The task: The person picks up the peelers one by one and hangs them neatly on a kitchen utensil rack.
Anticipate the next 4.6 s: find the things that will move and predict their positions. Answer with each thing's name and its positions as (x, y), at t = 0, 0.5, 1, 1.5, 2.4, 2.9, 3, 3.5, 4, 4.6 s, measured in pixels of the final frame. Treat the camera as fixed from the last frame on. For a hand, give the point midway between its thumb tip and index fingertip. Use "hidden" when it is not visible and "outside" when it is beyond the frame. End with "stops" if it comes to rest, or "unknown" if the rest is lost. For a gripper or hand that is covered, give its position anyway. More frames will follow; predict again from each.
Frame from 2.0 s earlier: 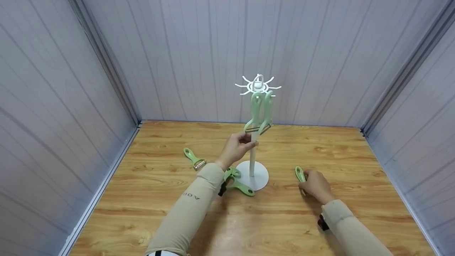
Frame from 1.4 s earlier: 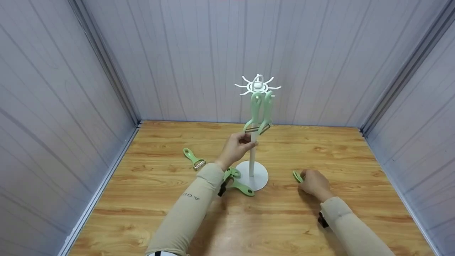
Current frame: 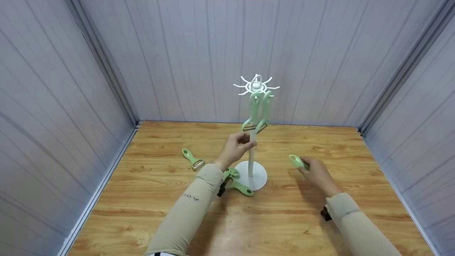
green peeler: (299, 163) (298, 155) (295, 149) (294, 142) (292, 123) (292, 115) (292, 113) (293, 105) (289, 100) (282, 98)
right hand: (295, 162) (295, 154) (292, 148) (291, 139) (289, 121) (289, 113) (289, 111) (289, 103) (286, 97) (281, 95)

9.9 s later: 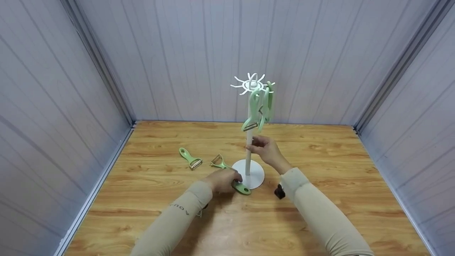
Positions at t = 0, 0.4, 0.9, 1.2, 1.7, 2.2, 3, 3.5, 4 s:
green peeler: (238, 186) (238, 187) (234, 180) (229, 175) (223, 164) (219, 152) (213, 134) (217, 121) (223, 111)
left hand: (235, 185) (234, 185) (233, 179) (231, 176) (224, 164) (221, 153) (215, 134) (218, 122) (224, 113)

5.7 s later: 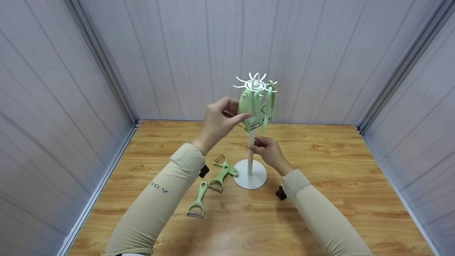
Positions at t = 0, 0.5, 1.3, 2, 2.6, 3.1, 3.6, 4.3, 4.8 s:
left hand: (244, 110) (231, 116) (220, 139) (220, 156) (220, 166) (222, 171) (224, 173) (221, 178) (220, 169)

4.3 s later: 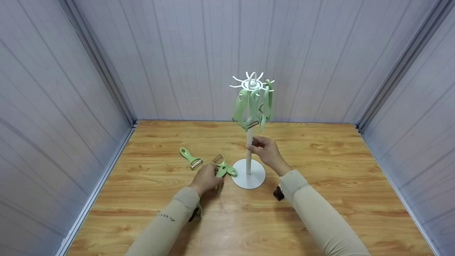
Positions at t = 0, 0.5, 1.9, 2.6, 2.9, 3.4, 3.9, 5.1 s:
green peeler: (220, 175) (217, 169) (210, 142) (209, 134) (209, 129) (208, 121) (210, 111) (222, 98)
left hand: (220, 178) (219, 168) (211, 139) (210, 132) (209, 127) (208, 119) (211, 110) (222, 98)

